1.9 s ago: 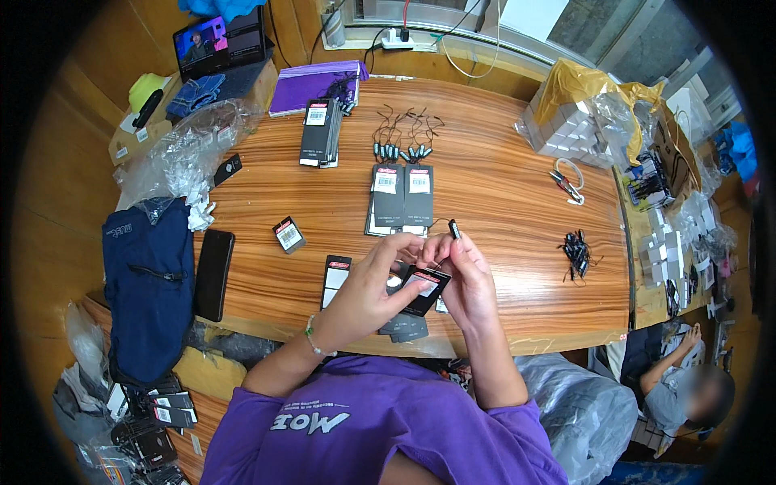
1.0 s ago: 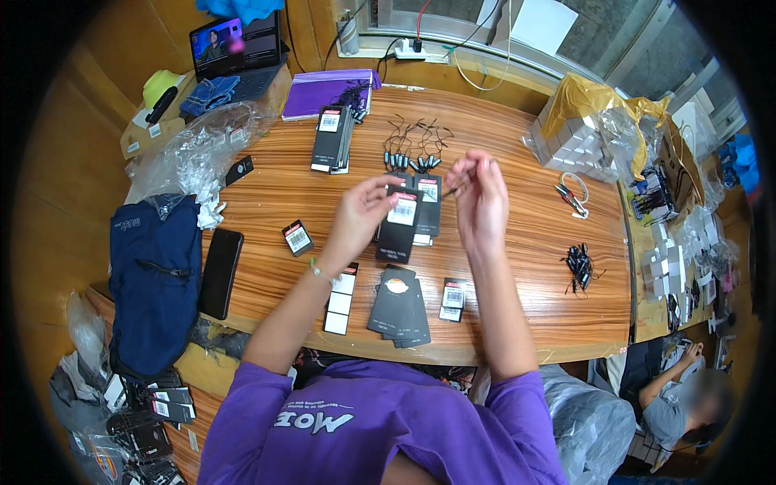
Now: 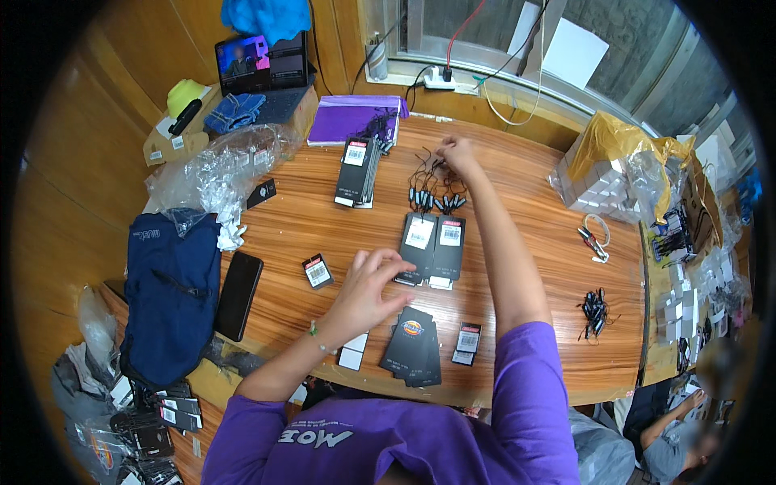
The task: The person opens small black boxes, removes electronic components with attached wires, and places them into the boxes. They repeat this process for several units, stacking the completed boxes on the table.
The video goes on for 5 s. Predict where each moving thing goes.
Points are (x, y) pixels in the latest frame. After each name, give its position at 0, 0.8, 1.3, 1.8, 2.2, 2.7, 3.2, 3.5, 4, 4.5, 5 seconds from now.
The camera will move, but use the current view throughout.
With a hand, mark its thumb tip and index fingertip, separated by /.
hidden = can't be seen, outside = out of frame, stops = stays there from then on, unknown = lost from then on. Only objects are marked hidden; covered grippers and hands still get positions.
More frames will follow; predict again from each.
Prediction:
black hang tag set with barcode and cord: (416, 247) (416, 247) (416, 247) (416, 247) (416, 247) (416, 247) (416, 247) (416, 247) (421, 240) (438, 228) (476, 218)
large black logo hang tag: (406, 338) (405, 338) (411, 345) (417, 346) (426, 360) (412, 374) (381, 291) (371, 307) (350, 324) stops
small barcode tag with red stripe: (468, 338) (466, 340) (465, 349) (425, 336) (435, 352) (421, 368) (398, 271) (388, 290) (361, 305) stops
left hand: (411, 301)/(411, 268) (405, 339)/(411, 305) (409, 329)/(418, 310) (415, 330)/(418, 310) (429, 347)/(434, 330) (418, 360)/(426, 347) (395, 262)/(402, 253) (383, 281)/(391, 267) (360, 298)/(370, 287) stops
right hand: (437, 146)/(439, 142) (470, 343)/(479, 329) (469, 340)/(478, 334) (571, 323)/(571, 322) (545, 318)/(546, 321) (514, 316)/(517, 317) (516, 312)/(518, 312) (448, 246)/(452, 239) (433, 219)/(441, 210) (446, 204)/(442, 196) (469, 197)/(455, 189)

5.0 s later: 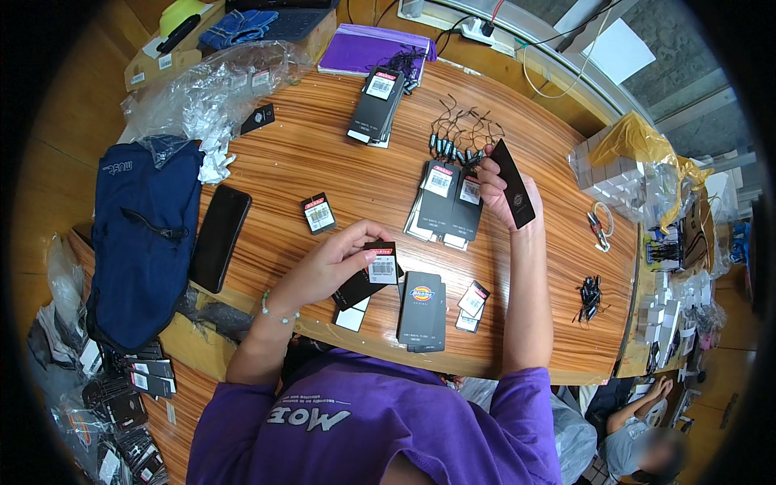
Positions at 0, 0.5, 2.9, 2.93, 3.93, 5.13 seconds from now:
black hang tag set with barcode and cord: (513, 184) (448, 170) (439, 197) stops
large black logo hang tag: (360, 280) (364, 285) (418, 305) (419, 306) (422, 302) (472, 336)
small barcode tag with red stripe: (382, 264) (383, 270) (424, 291) (423, 293) (427, 293) (482, 337)
black cord with plastic seal: hidden hidden (576, 312) (578, 313) (621, 318) hidden
left hand: (379, 256)/(390, 243) (380, 260)/(390, 244) (418, 279)/(421, 259) (418, 279)/(421, 260) (419, 282)/(423, 265) (480, 325)/(490, 314)
right hand: (503, 159)/(490, 148) (464, 146)/(464, 134) (578, 319)/(579, 320) (580, 318)/(581, 320) (630, 325)/(639, 319) (489, 319)/(483, 300)

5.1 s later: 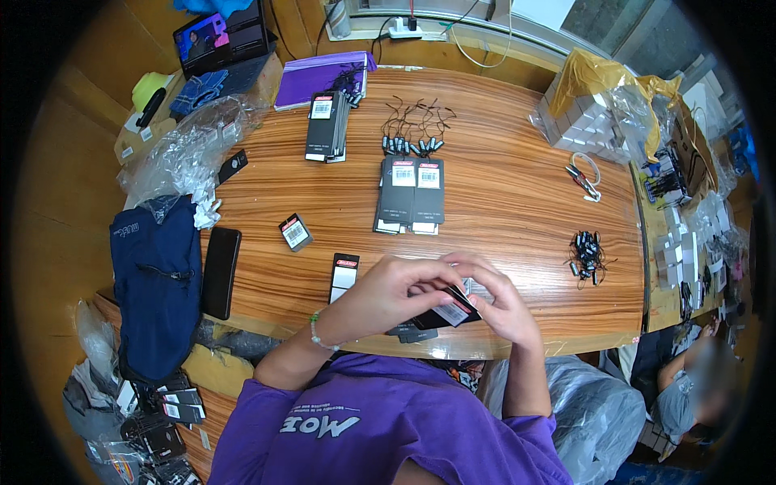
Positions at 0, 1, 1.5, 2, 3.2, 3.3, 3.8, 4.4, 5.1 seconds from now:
large black logo hang tag: (441, 312) (440, 326) (445, 333) (431, 304) (416, 254) (416, 255) (409, 255) (418, 250) (416, 252)
small barcode tag with red stripe: (452, 310) (458, 319) (464, 328) (447, 299) (425, 242) (425, 243) (431, 240) (434, 245) hidden
black cord with plastic seal: hidden (494, 253) (489, 257) (525, 222) (428, 284) (429, 283) (428, 277) (444, 256) (468, 224)
left hand: (447, 299)/(456, 286) (461, 310)/(468, 299) (467, 318)/(475, 309) (439, 284)/(448, 273) (415, 251)/(415, 236) (416, 252)/(416, 238) (420, 258)/(421, 247) (413, 255)/(418, 243) (400, 263)/(412, 252)
right hand: (463, 293)/(453, 275) (497, 253)/(490, 251) (499, 253)/(491, 252) (529, 227)/(520, 226) (435, 255)/(439, 255) (435, 256)/(439, 256) (436, 250)/(435, 257) (434, 248)/(437, 237) (506, 192)/(500, 191)

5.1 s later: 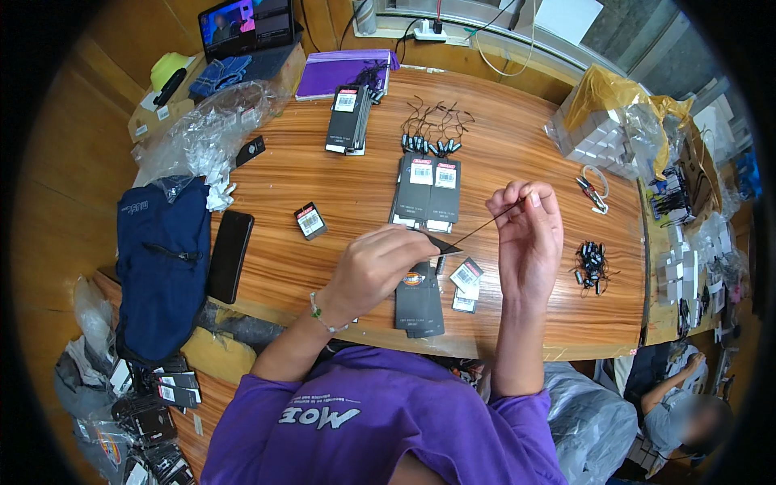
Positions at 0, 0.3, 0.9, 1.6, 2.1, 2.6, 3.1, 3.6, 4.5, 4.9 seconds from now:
large black logo hang tag: (434, 247) (452, 254) (450, 232) (435, 227) (413, 222) (388, 244) (438, 263) (432, 233) (375, 217) (373, 189)
black cord with plastic seal: (487, 223) (501, 217) (462, 185) (417, 193) (412, 198) (421, 204) (429, 209) (423, 213) (426, 187) (368, 176)
long narrow tag with white panels: (344, 266) (344, 266) (353, 283) (395, 192) (379, 187) (352, 170) (420, 211) (406, 188) (354, 151) (358, 236)
left hand: (418, 257)/(430, 247) (379, 250)/(382, 218) (352, 265)/(350, 243) (394, 211)/(397, 189) (386, 204)/(402, 186) (384, 210)/(398, 200) (429, 217)/(411, 190) (419, 209)/(404, 209) (380, 191)/(379, 177) (371, 181)/(368, 163)
right hand: (526, 196)/(519, 195) (517, 213)/(507, 204) (467, 192)/(463, 156) (423, 198)/(426, 168) (417, 189)/(404, 179) (425, 180)/(418, 176) (499, 148)/(491, 146) (501, 151)/(491, 147) (460, 165)/(448, 163) (429, 183)/(418, 183)

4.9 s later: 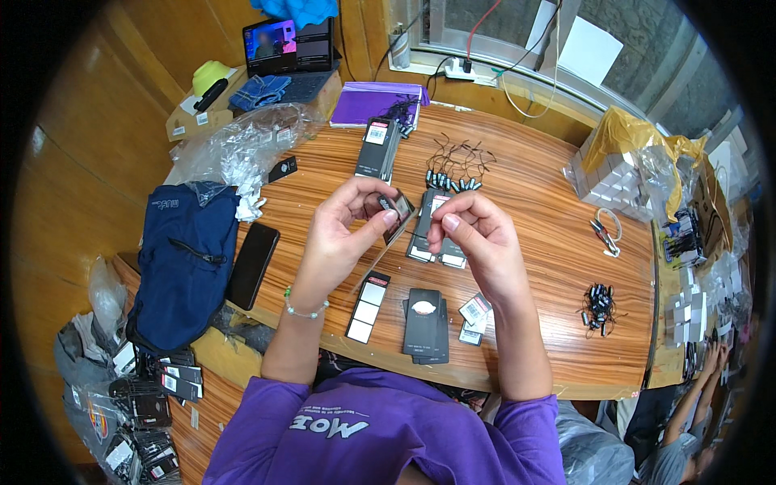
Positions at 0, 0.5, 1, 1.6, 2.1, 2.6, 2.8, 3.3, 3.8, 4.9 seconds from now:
black hang tag set with barcode and cord: (429, 218) (429, 218) (429, 218) (429, 218) (429, 218) (429, 218) (429, 218) (429, 218) (453, 214) (435, 197)
large black logo hang tag: (395, 219) (413, 243) (413, 239) (415, 272) (416, 278) (418, 270) (426, 262) (557, 210) stops
small barcode tag with red stripe: (401, 209) hidden hidden (417, 262) (417, 269) (419, 262) (432, 256) (582, 207) stops
black cord with plastic seal: (392, 207) (405, 216) (412, 222) (414, 240) (422, 238) (426, 227) (432, 213) (610, 173) (609, 171) (605, 168)
long narrow tag with white panels: (377, 259) (407, 225) hidden hidden hidden hidden hidden (514, 219) stops
left hand: (394, 212)/(393, 195) (396, 214)/(392, 194) (406, 229)/(404, 207) (404, 247)/(403, 230) (411, 244)/(408, 228) (413, 229)/(412, 215) (415, 200)/(420, 176) (441, 208)/(429, 181) (437, 191)/(435, 182) (413, 162)/(415, 153)
right hand: (446, 219)/(436, 218) (438, 224)/(438, 203) (434, 229)/(436, 205) (428, 240)/(435, 222) (436, 236)/(437, 230) (437, 216)/(422, 216) (449, 204)/(428, 227) (621, 187)/(610, 187) stops

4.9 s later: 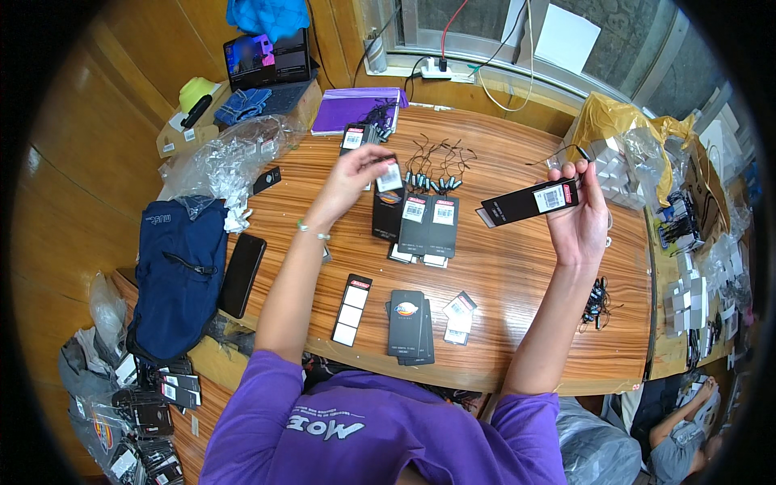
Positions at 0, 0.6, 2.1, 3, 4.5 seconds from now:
black hang tag set with barcode and cord: (388, 198) (275, 189) stops
large black logo hang tag: (529, 202) (529, 204) (515, 202) (435, 235) (442, 233)
small barcode tag with red stripe: (554, 196) (555, 198) (539, 195) (440, 221) (448, 217)
black cord with plastic seal: (582, 154) (581, 155) (565, 151) (473, 160) (471, 174)
long narrow tag with white panels: (486, 217) (485, 219) (474, 219) (418, 278) (434, 264)
left hand: (386, 164)/(389, 155) (266, 153)/(272, 142) (252, 184)/(254, 177) (439, 219)/(420, 167) (447, 215)/(446, 201)
right hand: (597, 169)/(585, 171) (599, 169)/(586, 171) (581, 164)/(567, 167) (470, 170)/(452, 173) (501, 105)/(493, 105)

